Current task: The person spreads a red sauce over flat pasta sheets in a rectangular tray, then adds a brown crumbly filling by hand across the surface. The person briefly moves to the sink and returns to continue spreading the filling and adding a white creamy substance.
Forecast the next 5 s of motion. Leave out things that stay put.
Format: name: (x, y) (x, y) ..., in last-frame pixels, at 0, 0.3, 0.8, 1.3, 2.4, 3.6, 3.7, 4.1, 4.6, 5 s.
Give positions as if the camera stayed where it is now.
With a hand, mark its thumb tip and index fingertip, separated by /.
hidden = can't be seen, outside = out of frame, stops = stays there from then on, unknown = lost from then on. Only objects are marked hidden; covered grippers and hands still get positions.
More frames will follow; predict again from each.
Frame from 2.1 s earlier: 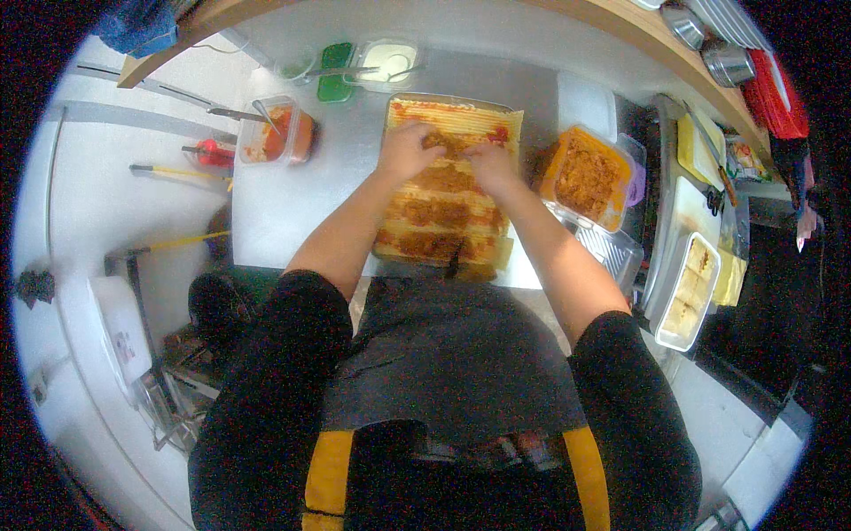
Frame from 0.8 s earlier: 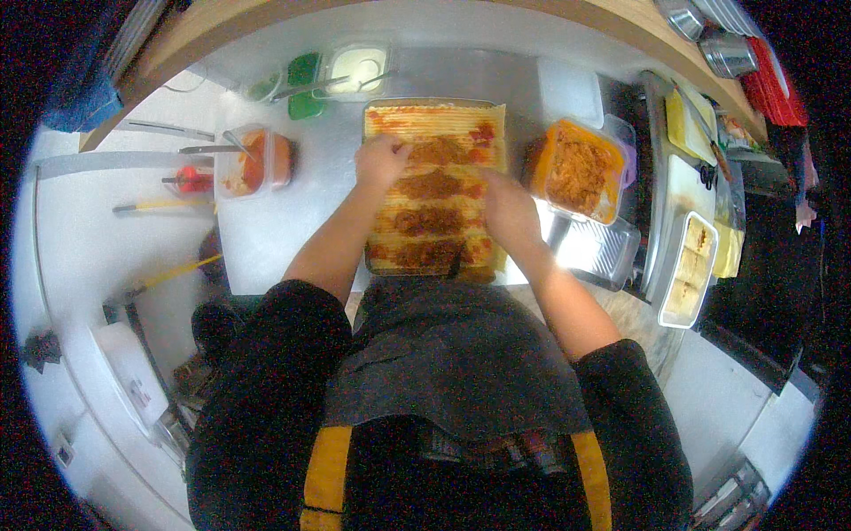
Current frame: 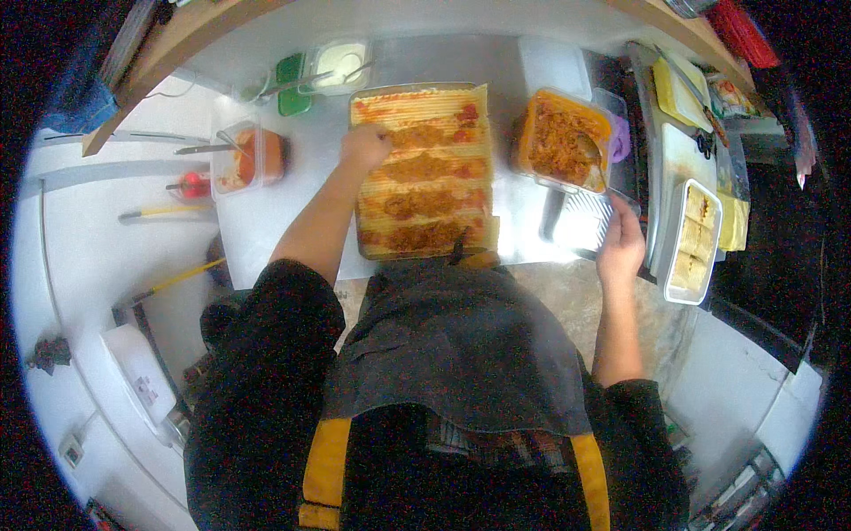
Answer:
metal spoon: (596, 162) (601, 169) (585, 172) (524, 160) (577, 144) (579, 170) (581, 165) (580, 143) (429, 126) (428, 128)
left hand: (395, 143)/(382, 134) (417, 149)/(408, 126) (529, 167)/(522, 124) (408, 165)/(405, 145) (402, 176)/(401, 147) (380, 204)/(374, 176) (380, 203)/(375, 175) (361, 188)/(356, 167) (382, 146)/(391, 125) (391, 151)/(398, 131)
right hand: (616, 215)/(613, 199) (630, 207)/(624, 192) (619, 179)/(611, 178) (573, 173)/(557, 166) (599, 166)/(594, 158) (606, 169)/(603, 166) (609, 168)/(605, 165) (608, 152)/(598, 149) (445, 125)/(447, 125) (445, 125)/(447, 125)

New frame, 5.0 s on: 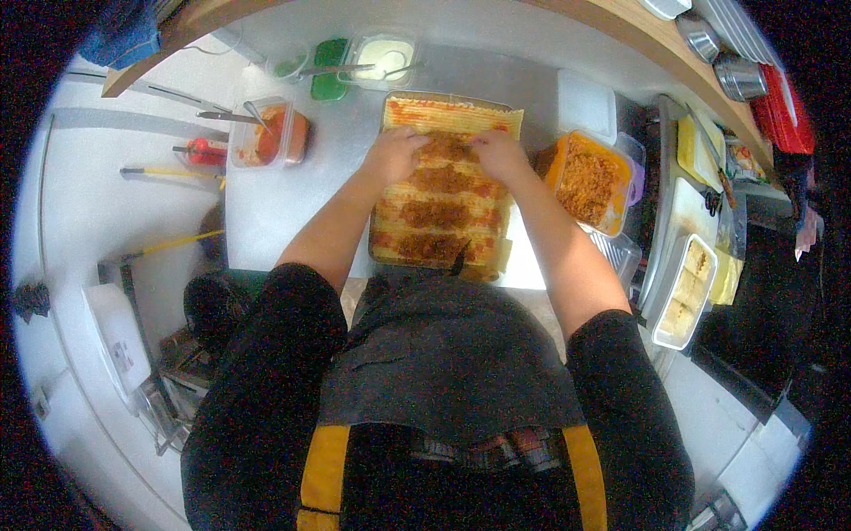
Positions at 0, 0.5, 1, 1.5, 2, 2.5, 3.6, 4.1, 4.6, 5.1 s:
metal spoon: (456, 143) (464, 135) (610, 181) (601, 189) (580, 213) (604, 204) (469, 109) (453, 112) (461, 111) (464, 112)
left hand: (415, 159)/(426, 140) (423, 150)/(424, 141) (411, 148)/(408, 140) (549, 213)/(545, 151) (553, 216)/(545, 154) (547, 207)/(543, 158) (390, 140)/(392, 110) (415, 138)/(424, 110) (430, 129)/(436, 99) (430, 126)/(438, 100)
right hand: (474, 144)/(475, 144) (489, 144)/(490, 142) (634, 217)/(629, 208) (610, 204)/(605, 192) (601, 230)/(592, 220) (625, 214)/(619, 210) (501, 118)/(494, 114) (479, 125)/(470, 116) (484, 122)/(481, 119) (483, 121)/(481, 119)

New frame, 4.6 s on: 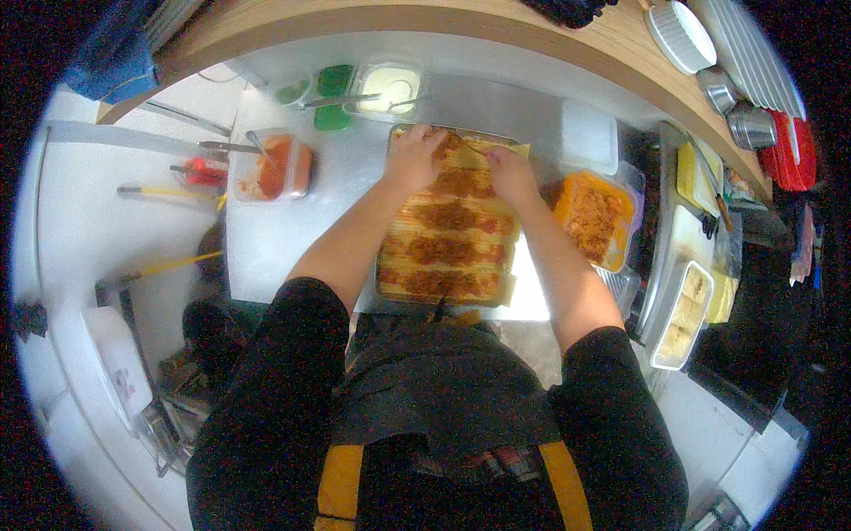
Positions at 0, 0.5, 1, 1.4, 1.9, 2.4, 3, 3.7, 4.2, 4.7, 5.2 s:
metal spoon: (467, 145) (470, 146) (470, 147) (474, 148) (480, 150) (612, 226) (602, 241) (583, 245) (599, 213) (486, 149) (486, 150)
left hand: (435, 162)/(442, 132) (436, 159)/(443, 133) (440, 160)/(447, 137) (432, 156)/(434, 133) (439, 162)/(438, 138) (470, 167)/(466, 134) (569, 237)/(577, 185) (566, 230)/(575, 185) (439, 192)/(437, 159) (450, 161)/(467, 136) (451, 164)/(463, 143)
right hand: (490, 157)/(487, 152) (489, 155)/(486, 152) (488, 155)/(485, 151) (499, 158)/(493, 152) (502, 177)/(495, 164) (628, 251)/(624, 240) (614, 271)/(611, 260) (605, 252)/(595, 250) (620, 227)/(610, 219) (506, 154)/(501, 152) (505, 157)/(502, 157)

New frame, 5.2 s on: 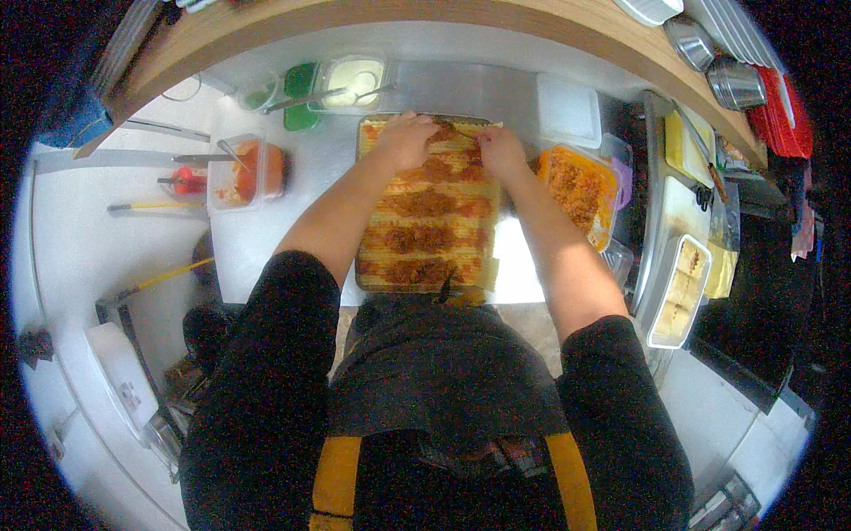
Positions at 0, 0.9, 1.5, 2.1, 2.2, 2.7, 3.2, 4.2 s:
metal spoon: (460, 133) (449, 142) (458, 142) (581, 197) (577, 197) (563, 206) (585, 200) (512, 155)
left hand: (425, 150)/(435, 128) (386, 146)/(384, 132) (400, 142)/(398, 122) (372, 182)/(364, 160) (368, 189)/(360, 167) (363, 193)/(356, 170) (358, 195)/(350, 172) (370, 166)/(367, 143)
right hand: (479, 138)/(477, 138) (477, 159)/(472, 151) (483, 160)/(477, 150) (599, 215)/(594, 205) (592, 219)/(586, 208) (577, 212)/(570, 208) (600, 213)/(593, 208) (543, 172)/(532, 165)

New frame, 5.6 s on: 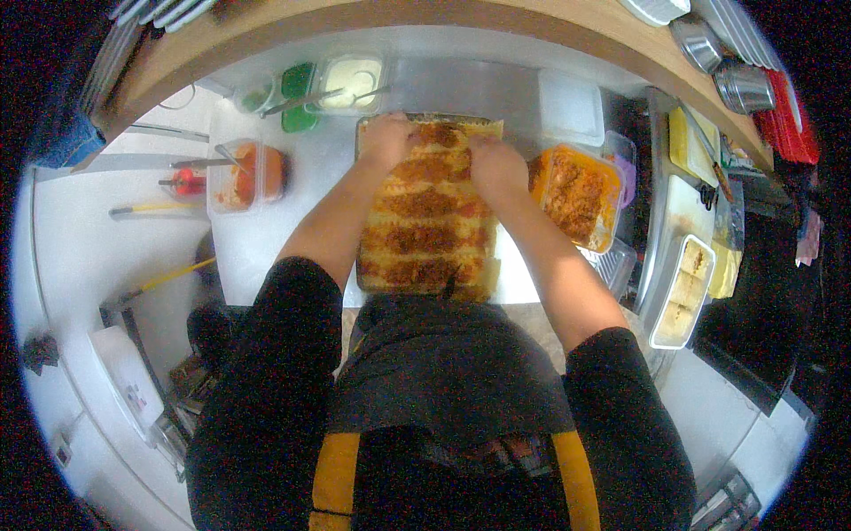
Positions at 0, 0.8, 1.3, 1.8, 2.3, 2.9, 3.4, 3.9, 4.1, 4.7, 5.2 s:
metal spoon: (457, 142) (602, 211) (589, 215) (576, 210) (594, 211) (465, 145) (465, 141) (471, 138) (469, 132) (474, 162) (564, 225)
left hand: (413, 141)/(414, 130) (440, 144)/(438, 122) (397, 175)/(390, 152) (317, 224)/(305, 208) (307, 264)/(293, 249) (299, 274)/(286, 260) (292, 284)/(279, 270) (294, 278)/(281, 263) (294, 287)/(280, 272) (291, 295)/(276, 281) (310, 313)/(294, 301)
right hand: (482, 157)/(480, 150) (627, 237)/(622, 226) (603, 225)/(603, 214) (595, 226)/(586, 216) (616, 227)/(608, 218) (490, 157)/(488, 149) (490, 169)/(486, 156) (488, 172)/(486, 155) (489, 172)/(487, 155) (497, 196)/(496, 173) (592, 251)/(596, 237)

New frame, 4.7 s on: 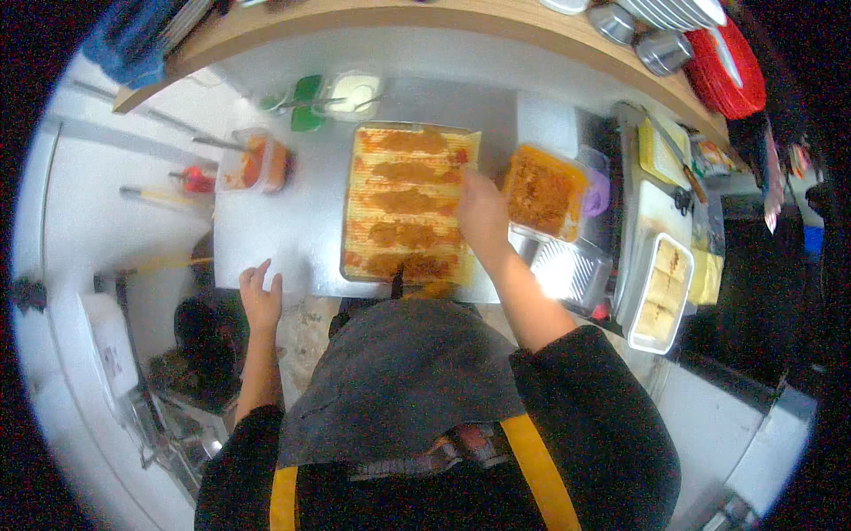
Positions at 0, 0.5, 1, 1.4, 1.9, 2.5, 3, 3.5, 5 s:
metal spoon: (451, 161) (539, 229) (436, 224) (339, 225) (212, 425) (221, 403) hidden hidden hidden
left hand: (277, 278)/(266, 263) (293, 298)/(280, 285) (306, 396)/(294, 390) (322, 462)/(317, 462) (357, 487)/(361, 489) (286, 497)/(288, 500) (164, 450)/(165, 439) (185, 444)/(181, 430) (188, 414)/(187, 413)
right hand: (471, 191)/(470, 172) (566, 254)/(570, 241) (561, 219)/(565, 212) (355, 245)/(364, 251) (215, 414)/(219, 416) (233, 400)/(236, 396) (227, 383)/(231, 378) (277, 419)/(286, 412) (308, 425)/(314, 419)

